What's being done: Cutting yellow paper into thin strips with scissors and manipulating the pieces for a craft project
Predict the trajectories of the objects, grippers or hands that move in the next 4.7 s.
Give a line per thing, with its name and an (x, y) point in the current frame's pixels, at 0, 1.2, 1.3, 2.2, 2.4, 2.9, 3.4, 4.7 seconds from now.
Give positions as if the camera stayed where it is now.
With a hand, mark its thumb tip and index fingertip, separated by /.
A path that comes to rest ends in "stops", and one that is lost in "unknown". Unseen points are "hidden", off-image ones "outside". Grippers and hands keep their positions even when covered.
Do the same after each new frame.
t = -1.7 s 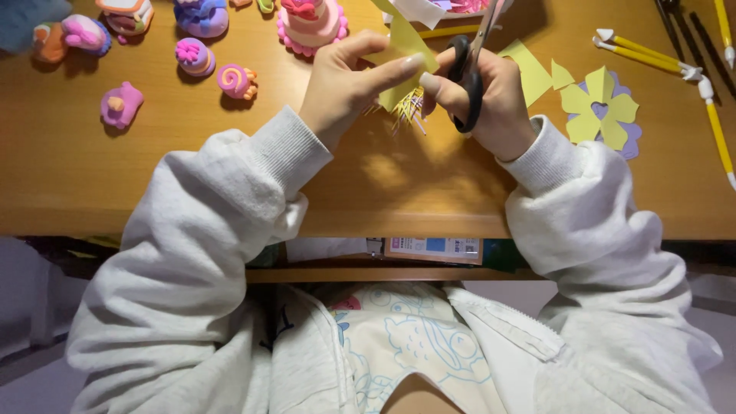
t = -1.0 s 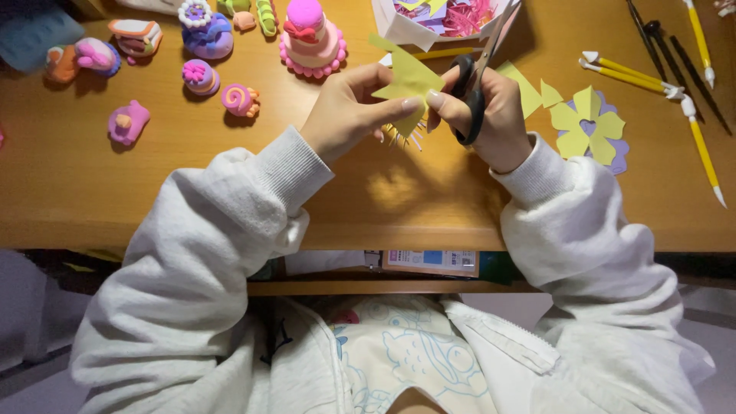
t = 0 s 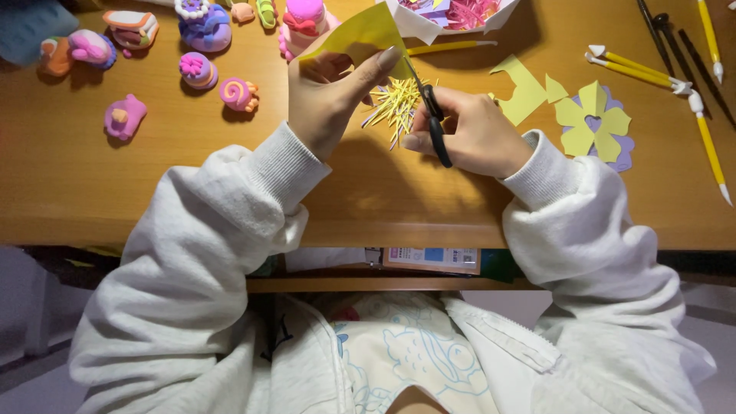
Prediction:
black-handled scissors: (430, 106) (432, 106) (433, 104) (434, 104) (433, 102) (435, 103) (437, 100) (440, 92)
yellow paper sheet: (362, 39) (372, 43) (373, 42) (378, 48) (385, 53) (386, 55) (390, 61) (394, 64)
left hand: (391, 56)/(387, 60) (397, 66)/(395, 56) (399, 63)/(390, 57) (401, 70)/(390, 63) (405, 78)/(398, 62) (405, 78)/(398, 62) (407, 84)/(404, 70) (416, 88)/(410, 70)
right hand: (399, 140)/(420, 131) (401, 131)/(426, 131) (401, 128)/(428, 131) (401, 121)/(425, 134) (401, 122)/(425, 127) (402, 117)/(423, 131) (404, 116)/(425, 126) (408, 111)/(428, 130)

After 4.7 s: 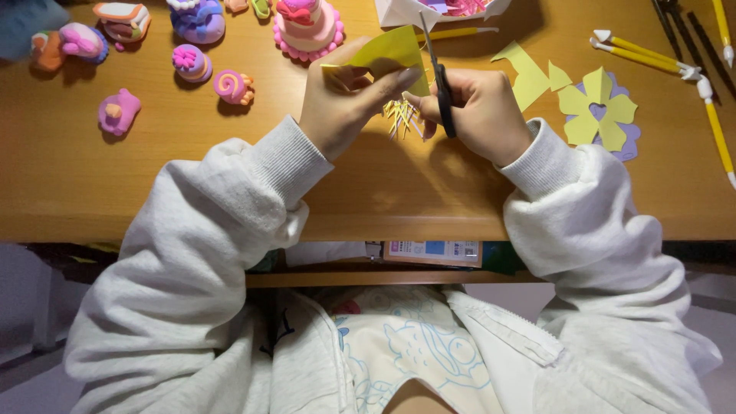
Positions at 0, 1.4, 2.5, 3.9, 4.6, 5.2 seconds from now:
black-handled scissors: (439, 80) (446, 79) (452, 67) (431, 85) stops
yellow paper sheet: (391, 52) (396, 74) (370, 28) (362, 21) (365, 25) (365, 29)
left hand: (414, 77)/(407, 58) (405, 70)/(395, 96) (369, 35)/(375, 31) (380, 43)/(366, 16) (389, 48)/(372, 21) (380, 43)/(373, 26)
right hand: (406, 101)/(427, 121) (417, 106)/(425, 100) (423, 101)/(440, 87) (411, 130)/(434, 99) (411, 125)/(437, 104) (409, 124)/(447, 105)

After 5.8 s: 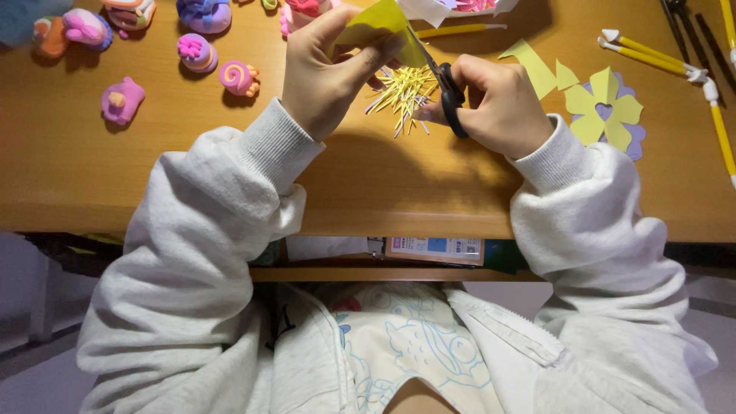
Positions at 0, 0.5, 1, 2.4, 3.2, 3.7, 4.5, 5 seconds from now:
yellow paper sheet: (381, 28) (387, 36) (392, 43) (402, 57) (371, 21) (376, 26) (378, 27) (381, 31)
left hand: (397, 43)/(392, 26) (404, 52)/(399, 42) (410, 60)/(405, 50) (417, 73)/(412, 63) (385, 30)/(377, 22) (392, 41)/(384, 26) (391, 39)/(385, 27) (397, 46)/(391, 28)
right hand: (417, 113)/(450, 101) (416, 108)/(454, 103) (415, 110)/(445, 101) (418, 104)/(455, 105) (414, 130)/(436, 105) (414, 133)/(436, 104) (414, 116)/(447, 106) (415, 116)/(452, 104)

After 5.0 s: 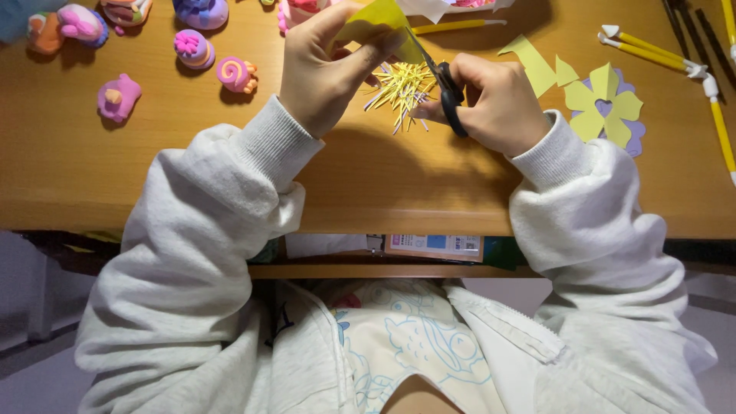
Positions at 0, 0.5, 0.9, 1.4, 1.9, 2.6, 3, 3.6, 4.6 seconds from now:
yellow paper sheet: (381, 25) (384, 32) (384, 31) (390, 41) (397, 49) (401, 54) (403, 59) (410, 57) (372, 13)
left hand: (397, 41)/(390, 23) (401, 48)/(401, 33) (402, 48)/(401, 34) (411, 59)/(406, 49) (416, 68)/(413, 56) (418, 75)/(420, 59) (420, 80)/(422, 62) (422, 83)/(420, 75) (386, 24)/(383, 25)
right hand: (415, 112)/(452, 100) (409, 116)/(443, 96) (414, 109)/(448, 96) (417, 100)/(449, 97) (412, 102)/(443, 98) (415, 102)/(449, 97) (427, 107)/(449, 96) (435, 103)/(456, 92) (416, 119)/(437, 97)

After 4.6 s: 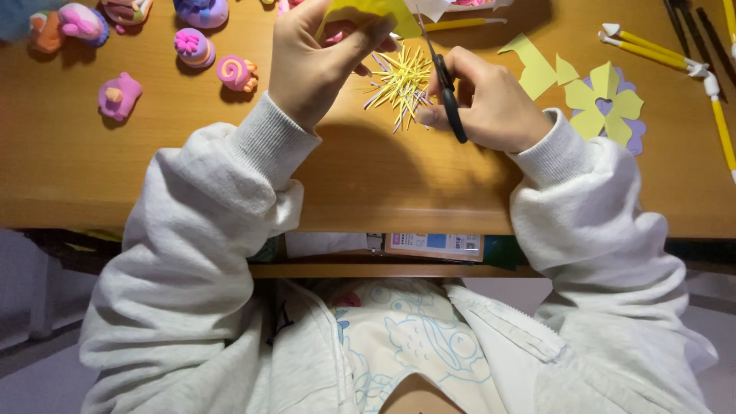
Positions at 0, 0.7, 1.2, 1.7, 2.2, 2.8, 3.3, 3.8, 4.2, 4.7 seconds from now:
yellow paper sheet: (373, 12) (382, 18) (380, 19) (385, 24) (386, 25) (392, 31) (399, 40) (403, 48) (408, 55) (402, 48)
left hand: (386, 22)/(383, 24) (400, 36)/(392, 33) (397, 37)/(390, 32) (404, 49)/(402, 34) (402, 47)/(400, 35) (408, 56)/(406, 44) (413, 67)/(411, 54) (417, 74)/(415, 66) (417, 78)/(415, 76) (415, 73)/(413, 66)
right hand: (416, 118)/(437, 95) (414, 122)/(437, 96) (414, 117)/(441, 98) (414, 113)/(441, 100) (414, 108)/(446, 97) (418, 98)/(456, 97) (417, 96)/(458, 96) (417, 96)/(455, 96) (419, 98)/(456, 95) (434, 91)/(460, 97)

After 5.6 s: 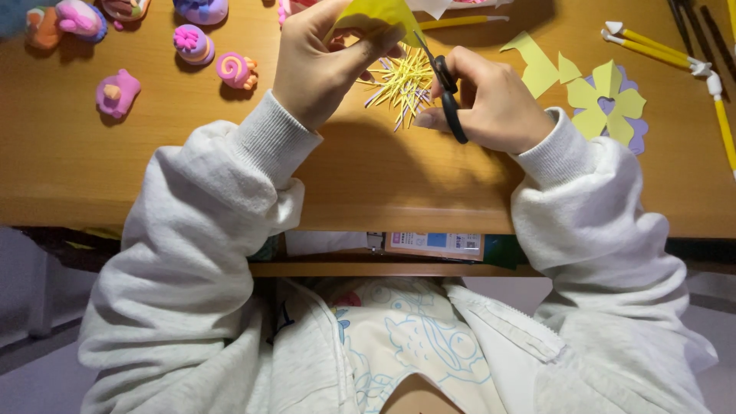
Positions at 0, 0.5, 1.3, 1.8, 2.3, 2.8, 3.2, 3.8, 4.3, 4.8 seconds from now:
yellow paper sheet: (379, 15) (379, 16) (385, 22) (390, 27) (394, 35) (400, 44) (402, 46) (406, 55) (404, 55) (373, 11)
left hand: (400, 35)/(392, 29) (399, 37)/(392, 29) (404, 45)/(401, 23) (408, 51)/(408, 34) (413, 62)/(411, 50) (417, 70)/(416, 61) (417, 71)/(415, 64) (418, 79)/(416, 77) (419, 77)/(414, 77) (389, 26)/(386, 25)
right hand: (414, 121)/(440, 96) (415, 115)/(444, 99) (415, 107)/(451, 96) (414, 105)/(446, 95) (414, 104)/(444, 94) (413, 103)/(444, 92) (415, 98)/(450, 95) (419, 100)/(450, 94) (439, 91)/(462, 100) (417, 115)/(441, 92)

